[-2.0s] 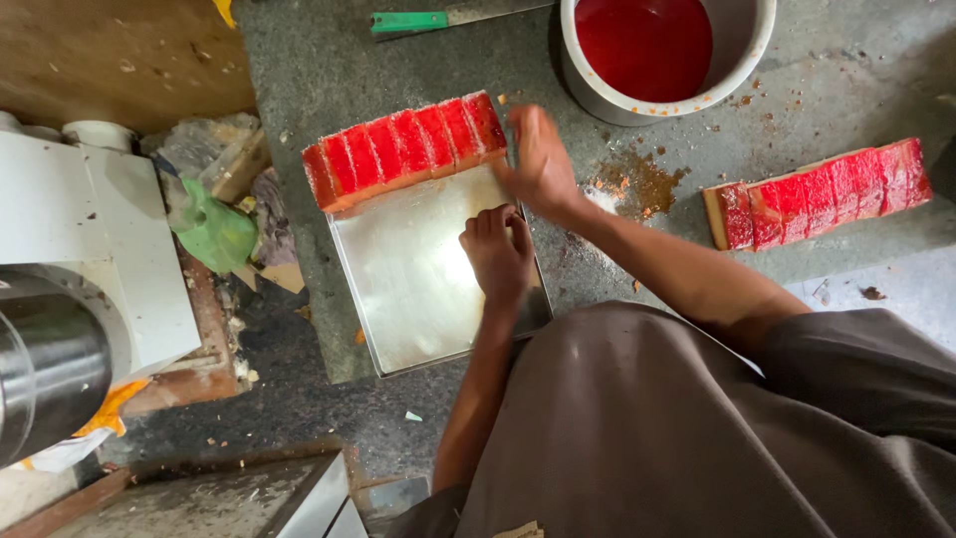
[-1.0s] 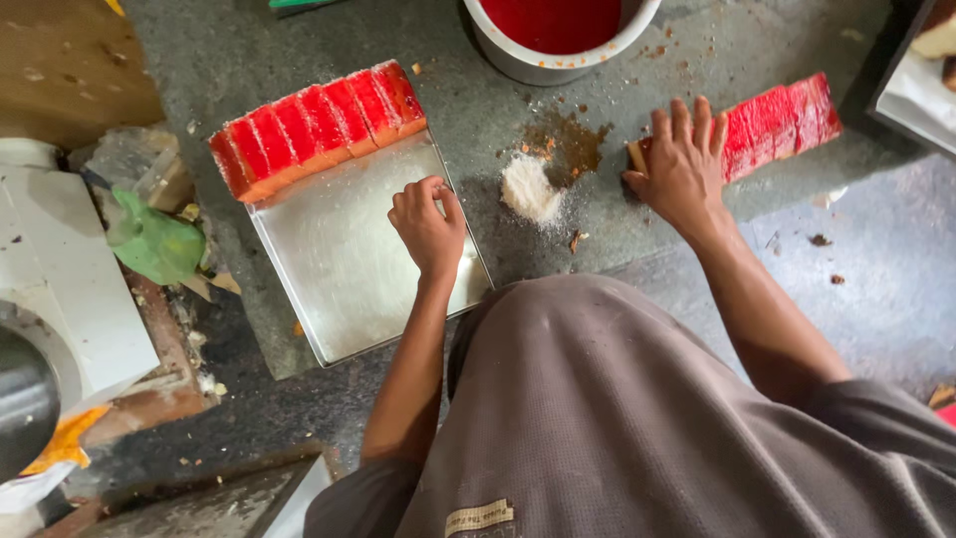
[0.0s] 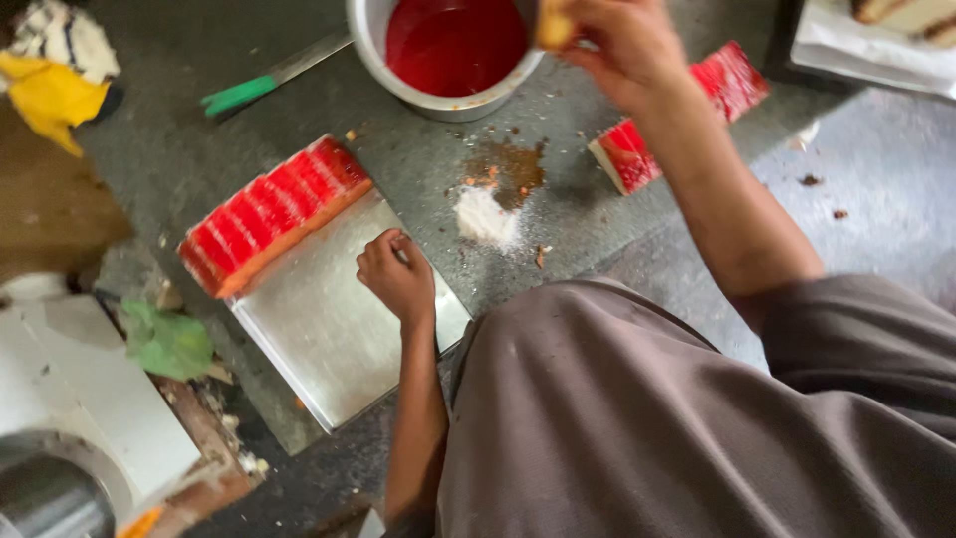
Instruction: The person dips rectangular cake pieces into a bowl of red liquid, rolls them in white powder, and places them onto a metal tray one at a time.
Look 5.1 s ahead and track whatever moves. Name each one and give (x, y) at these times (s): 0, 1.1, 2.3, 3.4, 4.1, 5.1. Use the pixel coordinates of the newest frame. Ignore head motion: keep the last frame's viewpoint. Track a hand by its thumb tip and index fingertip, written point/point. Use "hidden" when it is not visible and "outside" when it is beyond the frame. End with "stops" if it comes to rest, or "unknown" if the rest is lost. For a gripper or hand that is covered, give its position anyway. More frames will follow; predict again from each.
red-topped rectangular cake piece: (556, 25) (449, 19) (441, 58) (435, 67) hidden (441, 32)
right hand: (572, 4)/outside (478, 54)/(469, 19) (459, 73)/(433, 41) (457, 92)/(434, 47) (445, 3)/(448, 4) (432, 70)/(426, 18)

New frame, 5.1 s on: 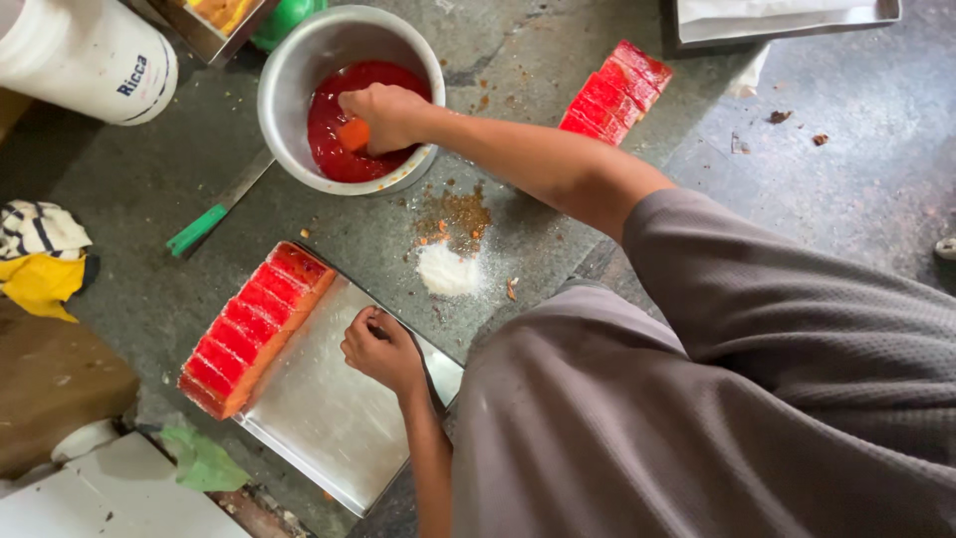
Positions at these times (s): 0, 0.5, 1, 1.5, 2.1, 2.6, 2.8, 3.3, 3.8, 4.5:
red-topped rectangular cake piece: (354, 134) (354, 101) (370, 90) (382, 67) (392, 82) (375, 68) (358, 75) (352, 80) (348, 71) (446, 216)
left hand: (381, 313)/(374, 311) (386, 319)/(381, 314) (386, 317)/(382, 314) (376, 306)/(371, 303) (377, 299)/(370, 294) (380, 291)/(372, 287) (382, 288)/(376, 285) stops
right hand: (368, 154)/(350, 113) (344, 79)/(352, 68) (373, 121)/(362, 58) (398, 101)/(374, 39) (381, 68)/(381, 54) (387, 69)/(367, 16) (370, 73)/(326, 19) (361, 59)/(334, 53) (365, 40)/(340, 18) (465, 214)/(432, 167)

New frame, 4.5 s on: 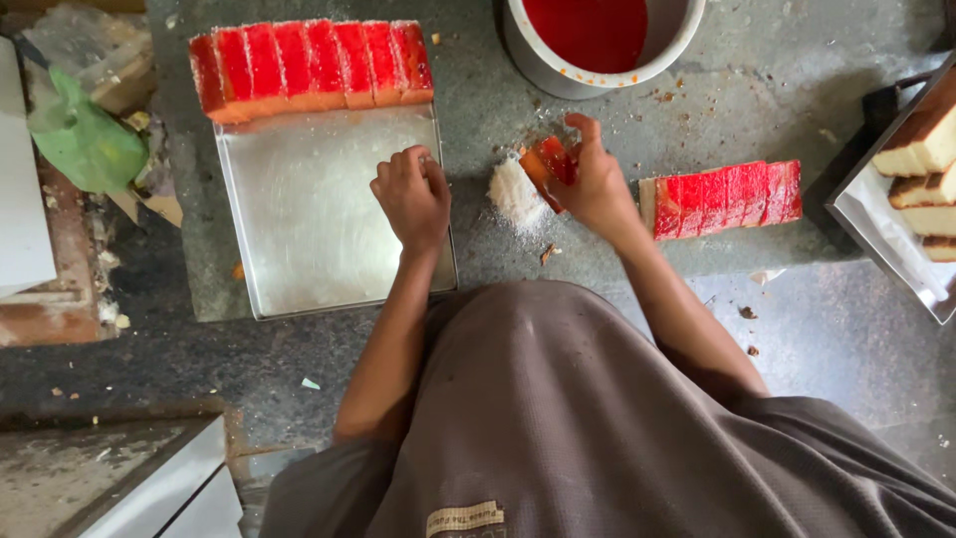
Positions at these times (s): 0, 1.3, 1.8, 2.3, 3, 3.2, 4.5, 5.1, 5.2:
red-topped rectangular cake piece: (548, 169) (524, 148) (335, 154) (243, 153) (242, 170) stops
red-topped rectangular cake piece: (657, 208) (657, 208) (657, 208) (657, 208) (657, 208) (654, 225) (587, 42) (593, 31) (594, 31)
left hand: (430, 162)/(428, 153) (432, 210)/(427, 199) (434, 229)/(429, 225) (450, 238)/(442, 226) (445, 194)/(442, 192) (451, 185)/(440, 192) (447, 186)/(438, 192) (453, 180)/(443, 192) (453, 179)/(443, 194)
right hand: (553, 182)/(572, 121) (547, 164)/(546, 70) (361, 176)/(338, 93) (244, 193)/(242, 81) (645, 233)/(674, 186) (640, 248)/(664, 201) (563, 84)/(590, 41) (585, 48)/outside (588, 48)/outside

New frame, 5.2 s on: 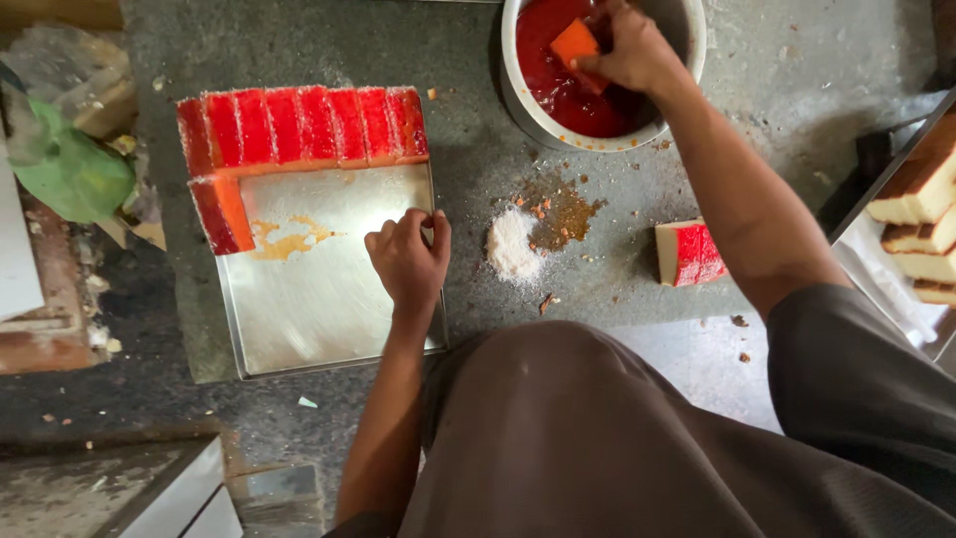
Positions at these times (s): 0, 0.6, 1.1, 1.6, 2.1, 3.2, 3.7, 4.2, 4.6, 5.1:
red-topped rectangular cake piece: (580, 52) (592, 44) (603, 37) (606, 50) (634, 23) (575, 53) (625, 5) outside (650, 6) (583, 142)
right hand: (576, 67)/(596, 14) (621, 72)/(617, 41) (605, 72)/(606, 29) (612, 62)/(621, 26) (640, 4)/outside (587, 59)/(594, 5) (618, 25)/outside (631, 30)/outside (634, 27)/outside (597, 155)/(627, 94)

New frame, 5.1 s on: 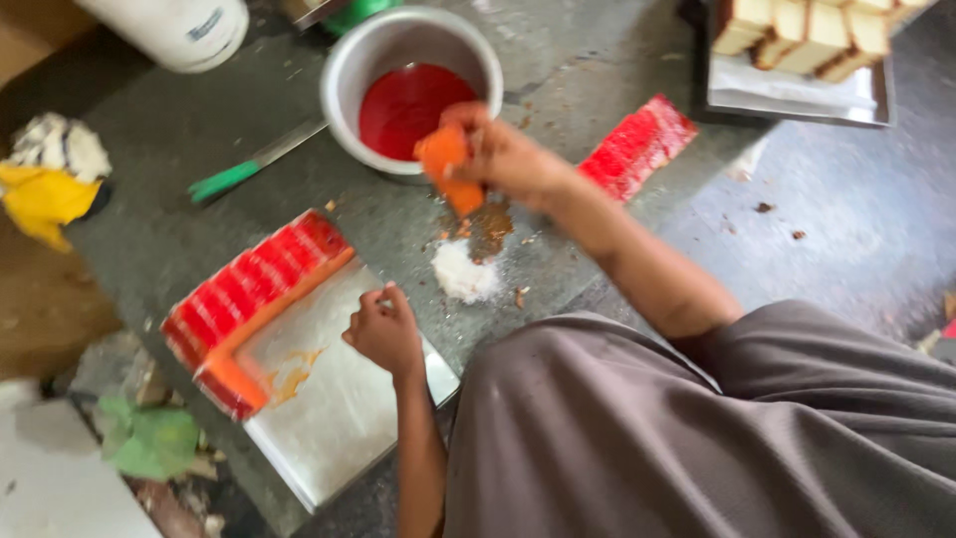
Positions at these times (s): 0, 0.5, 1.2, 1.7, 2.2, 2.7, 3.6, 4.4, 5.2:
red-topped rectangular cake piece: (450, 169) (476, 223) (457, 220) (441, 267) (280, 366) (258, 347) stops
red-topped rectangular cake piece: (600, 175) (600, 175) (600, 175) (600, 175) (600, 175) (600, 175) (600, 175) (568, 190) (415, 84)
left hand: (390, 286)/(386, 298) (386, 280)/(384, 292) (383, 276)/(383, 288) (364, 290)/(370, 304) (398, 346)/(396, 357) (398, 343)/(388, 356) (304, 379)/(293, 380) (413, 274)/(370, 267) (417, 271)/(389, 264)
right hand: (453, 171)/(445, 118) (472, 244)/(473, 192) (467, 252)/(451, 184) (459, 266)/(414, 273) (322, 384)/(243, 344) (319, 375)/(288, 337) (499, 185)/(503, 182) (572, 201)/(560, 156) (413, 100)/(424, 78)

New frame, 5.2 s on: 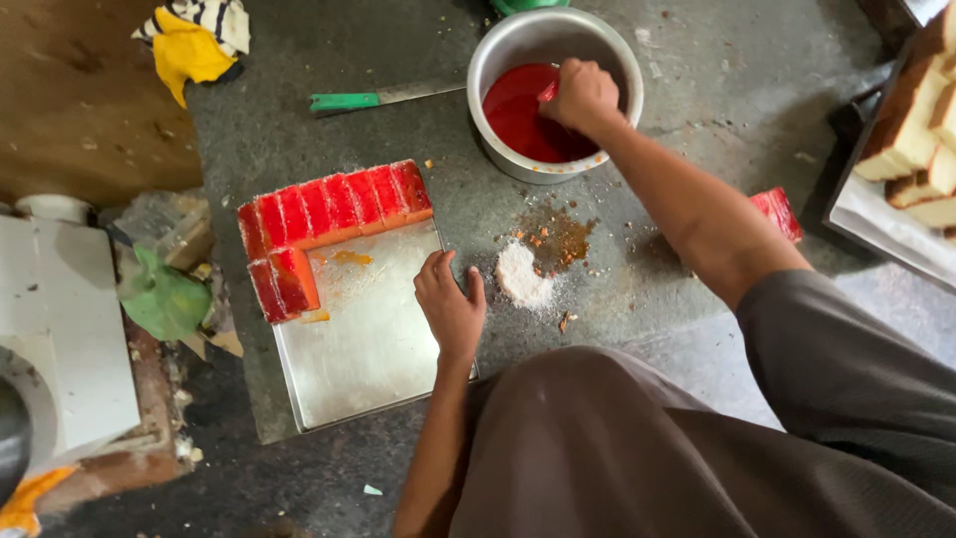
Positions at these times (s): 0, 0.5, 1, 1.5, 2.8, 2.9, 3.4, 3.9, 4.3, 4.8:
red-topped rectangular cake piece: (551, 96) (552, 101) (557, 106) (553, 111) (560, 77) (568, 62) (586, 49) (609, 9) (605, 35) (571, 239)
left hand: (473, 270)/(451, 252) (475, 267)/(452, 249) (475, 263)/(453, 246) (480, 262)/(457, 246) (482, 255)/(448, 237) (482, 255)/(450, 235) (488, 257)/(458, 235) (488, 255)/(459, 233) stops
right hand: (540, 109)/(560, 93) (556, 129)/(565, 79) (559, 117)/(568, 59) (583, 118)/(569, 98) (569, 64)/(566, 44) (580, 46)/(574, 35) (585, 59)/(593, 8) (604, 52)/outside (599, 56)/outside (577, 239)/(573, 173)

